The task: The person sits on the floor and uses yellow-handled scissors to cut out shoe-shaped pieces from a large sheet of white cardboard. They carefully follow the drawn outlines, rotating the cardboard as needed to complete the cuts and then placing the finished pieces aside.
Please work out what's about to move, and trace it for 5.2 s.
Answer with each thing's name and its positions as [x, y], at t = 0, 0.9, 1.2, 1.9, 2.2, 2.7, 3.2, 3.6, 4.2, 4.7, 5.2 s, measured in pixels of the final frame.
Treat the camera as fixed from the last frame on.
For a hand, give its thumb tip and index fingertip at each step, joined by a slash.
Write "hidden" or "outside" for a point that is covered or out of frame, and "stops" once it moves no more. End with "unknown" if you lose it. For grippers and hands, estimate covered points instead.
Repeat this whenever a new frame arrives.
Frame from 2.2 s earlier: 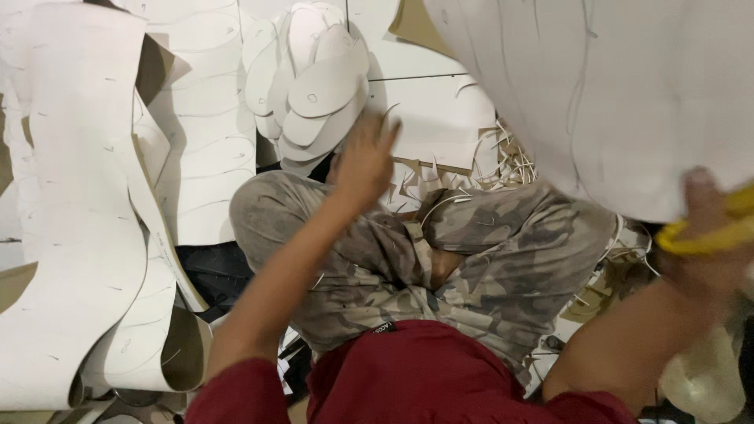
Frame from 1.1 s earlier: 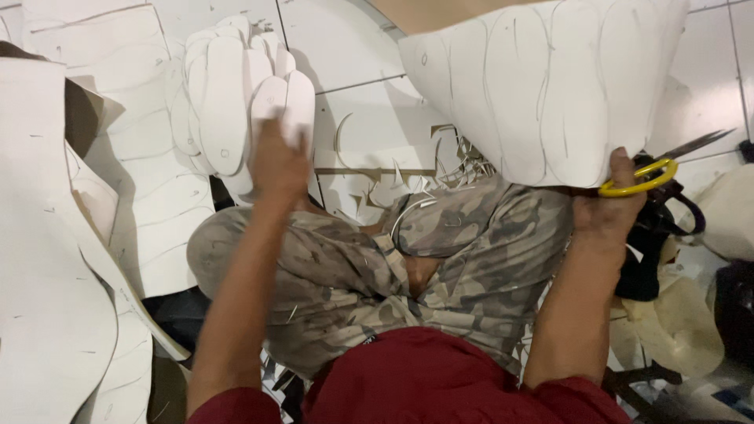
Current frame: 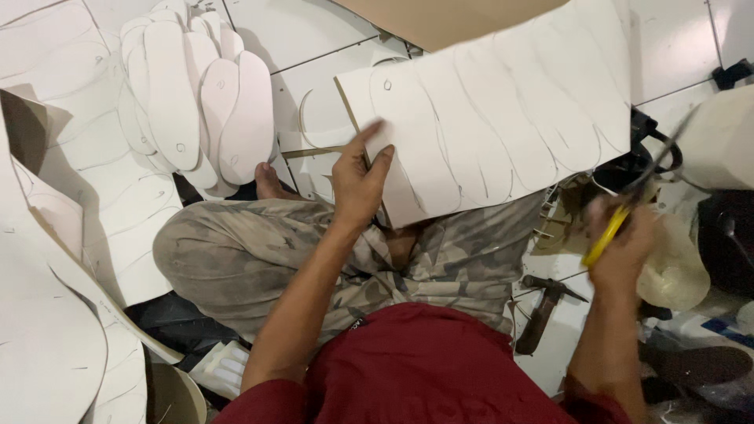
yellow-handled scissors: [628, 206] [494, 294] [493, 297] [485, 286] [488, 291] [475, 275] [473, 277] [467, 292] [474, 311] [450, 243] [451, 241]
large white cardboard sheet with outlines: [495, 118] [480, 140] [477, 140] [480, 152] [477, 153] [472, 160] [475, 164] [473, 164] [481, 168] [482, 168] [465, 165]
left hand: [388, 149]/[379, 124] [390, 178]/[370, 127] [382, 174]/[362, 125] [391, 195]/[375, 147] [387, 199]/[372, 152] [383, 210]/[370, 165] [388, 221]/[379, 175] [375, 208]/[364, 167] [372, 211]/[358, 171] [380, 220]/[361, 174] [371, 225]/[351, 176]
right hand: [595, 207]/[609, 203] [487, 296]/[485, 319] [484, 303]/[491, 325] [482, 292]/[476, 315] [479, 297]/[491, 311] [467, 281]/[467, 287] [451, 277]/[453, 288] [445, 289]/[450, 301] [438, 300]/[423, 266] [436, 260]/[436, 256] [441, 242]/[452, 261]

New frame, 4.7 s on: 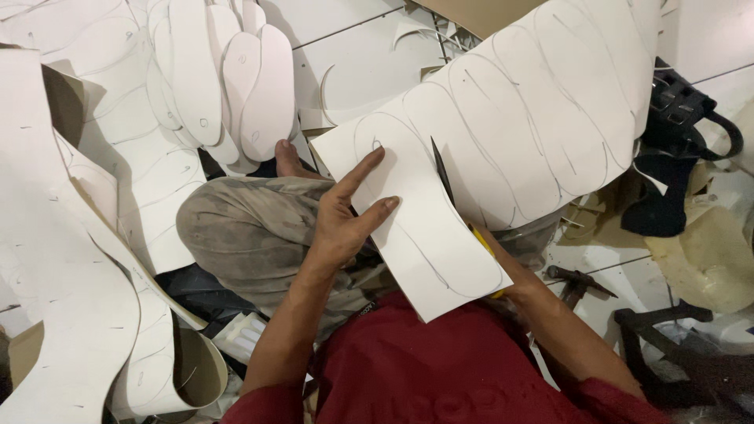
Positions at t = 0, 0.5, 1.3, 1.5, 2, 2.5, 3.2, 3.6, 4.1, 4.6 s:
yellow-handled scissors: [469, 226] [469, 224] [422, 183] [413, 198] [431, 194] [442, 215] [437, 178] [453, 185] [424, 219] [431, 222]
large white cardboard sheet with outlines: [501, 141] [479, 137] [476, 125] stops
white cardboard insole piece: hidden hidden [363, 207] [340, 209] [363, 199] [333, 196] [371, 163] [335, 143] [332, 131] [318, 121]
left hand: [394, 199]/[375, 150] [384, 203]/[365, 152] [362, 211]/[346, 159] [327, 202]/[303, 155] [367, 231]/[360, 177] [313, 192]/[272, 141] [387, 211]/[359, 175] [368, 205]/[355, 165] [367, 180]/[338, 138] [364, 186]/[339, 139]
right hand: [453, 243]/[454, 239] [458, 224]/[469, 245] [415, 187]/[416, 215] [408, 220]/[413, 233] [390, 221]/[389, 229] [429, 241]/[429, 247] [419, 205]/[417, 216] [443, 199]/[434, 204] [415, 241]/[394, 201] [422, 238]/[424, 242]

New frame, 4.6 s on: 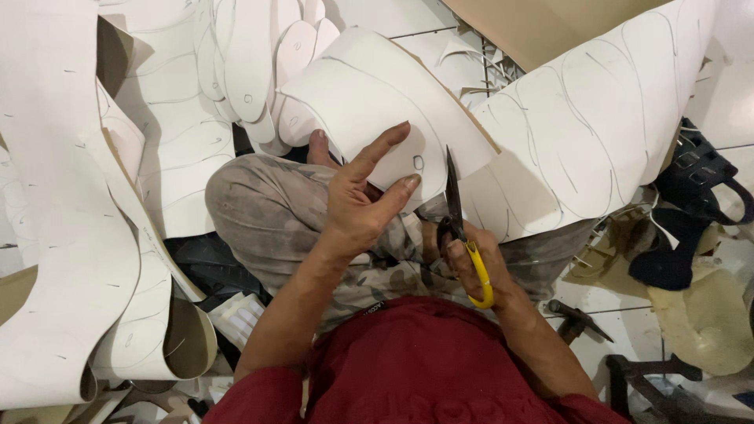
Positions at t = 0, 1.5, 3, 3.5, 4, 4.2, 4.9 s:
yellow-handled scissors: [462, 231] [454, 239] [448, 239] [443, 235] [451, 243] [451, 246] [446, 222]
white cardboard insole piece: [386, 112] [356, 121] [378, 177] [364, 170] [387, 203] [390, 202] [398, 210]
left hand: [416, 182]/[403, 133] [397, 189]/[386, 133] [377, 180]/[363, 125] [378, 183]/[373, 137] [401, 193]/[382, 131] [396, 192]/[382, 139] [410, 208]/[404, 154]
right hand: [452, 243]/[450, 249] [445, 244]/[434, 245] [433, 251]/[435, 245] [438, 248]/[436, 252] [418, 267]/[407, 215] [412, 261]/[404, 217] [424, 236]/[425, 231]

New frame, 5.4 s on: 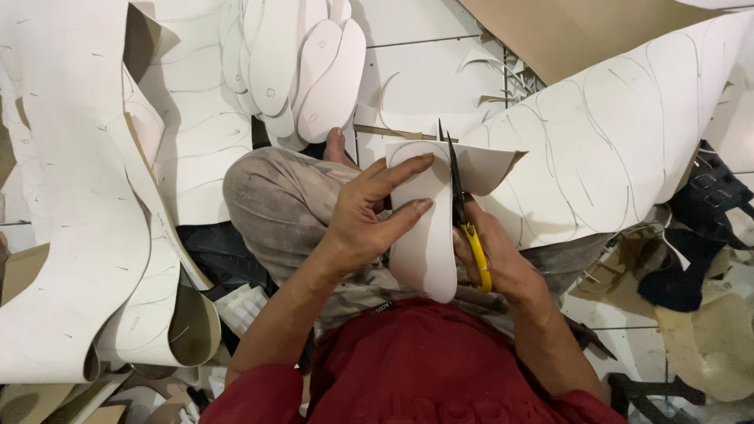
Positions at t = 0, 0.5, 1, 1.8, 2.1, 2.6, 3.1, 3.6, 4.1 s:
yellow-handled scissors: [463, 218] [470, 220] [475, 224] [488, 222] [501, 204] [461, 213] [462, 210] [467, 212] [471, 217]
white cardboard insole piece: [422, 212] [413, 219] [401, 225] [377, 220] [367, 88] [414, 140] [403, 150] [397, 149] [388, 138]
left hand: [426, 203]/[426, 159] [420, 206]/[426, 155] [416, 209]/[428, 162] [399, 206]/[418, 178] [277, 111]/[249, 111] [416, 170]/[358, 103] [452, 170]/[427, 137] [457, 172]/[433, 138] [445, 169]/[426, 129]
right hand: [455, 229]/[444, 199] [460, 230]/[461, 235] [462, 232]/[473, 237] [475, 244]/[491, 248] [485, 211]/[481, 230] [451, 223]/[443, 241] [446, 230]/[431, 212] [453, 224]/[437, 212] [461, 222]/[446, 228]

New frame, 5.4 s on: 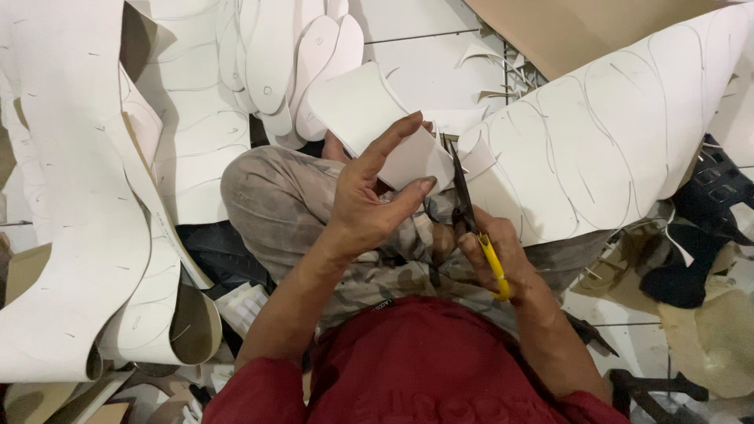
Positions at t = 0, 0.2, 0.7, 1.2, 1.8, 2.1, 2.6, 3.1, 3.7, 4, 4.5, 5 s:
yellow-handled scissors: [474, 224] [474, 224] [451, 224] [459, 226] [476, 241] [480, 244] [481, 270] [466, 210] [475, 209] stops
white cardboard insole piece: [377, 124] [368, 119] [380, 126] [390, 120] [404, 147] [406, 153] [413, 158] [417, 168] [428, 180] [418, 177] [420, 193] [411, 197]
left hand: [436, 184]/[424, 121] [433, 188]/[423, 123] [408, 169]/[399, 119] [425, 185]/[409, 124] [413, 179]/[402, 114] [425, 189]/[417, 125] [426, 191]/[420, 129] [425, 189]/[427, 132] [436, 199]/[445, 148] [430, 198]/[440, 150] [433, 208]/[446, 164] [426, 205]/[440, 166]
right hand: [464, 232]/[450, 234] [469, 232]/[463, 240] [444, 244]/[430, 218] [439, 243]/[429, 229] [463, 252]/[430, 212] [471, 271]/[452, 231] [462, 253]/[453, 229] [460, 222]/[438, 223] [463, 218]/[449, 230] [452, 221]/[443, 230] [461, 222]/[435, 185] [463, 213]/[445, 225]

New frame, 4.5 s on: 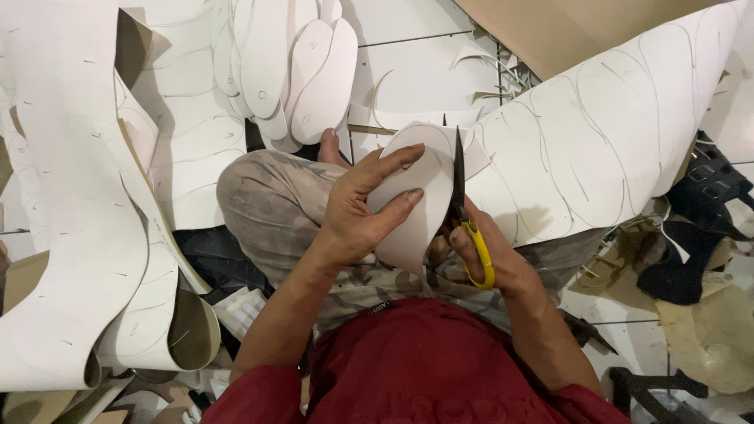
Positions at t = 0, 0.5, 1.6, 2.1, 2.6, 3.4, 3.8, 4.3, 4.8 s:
yellow-handled scissors: [462, 210] [467, 210] [470, 216] [473, 223] [499, 193] [451, 211] [455, 215] [461, 218] [480, 208]
white cardboard insole piece: [412, 194] [404, 199] [378, 216] [366, 220] [335, 63] [360, 137] [355, 135] [348, 130] [355, 125]
left hand: [426, 210]/[437, 166] [419, 207]/[432, 168] [389, 218]/[413, 183] [378, 224]/[406, 197] [279, 119]/[266, 103] [423, 165]/[402, 135] [418, 165]/[399, 135] [412, 169]/[400, 137] [410, 185]/[393, 144]
right hand: [455, 223]/[428, 187] [457, 213]/[439, 226] [465, 231]/[467, 232] [469, 237]/[481, 241] [488, 202]/[475, 221] [443, 227]/[426, 197] [448, 228]/[433, 211] [455, 227]/[446, 235] [480, 210]/[476, 224]

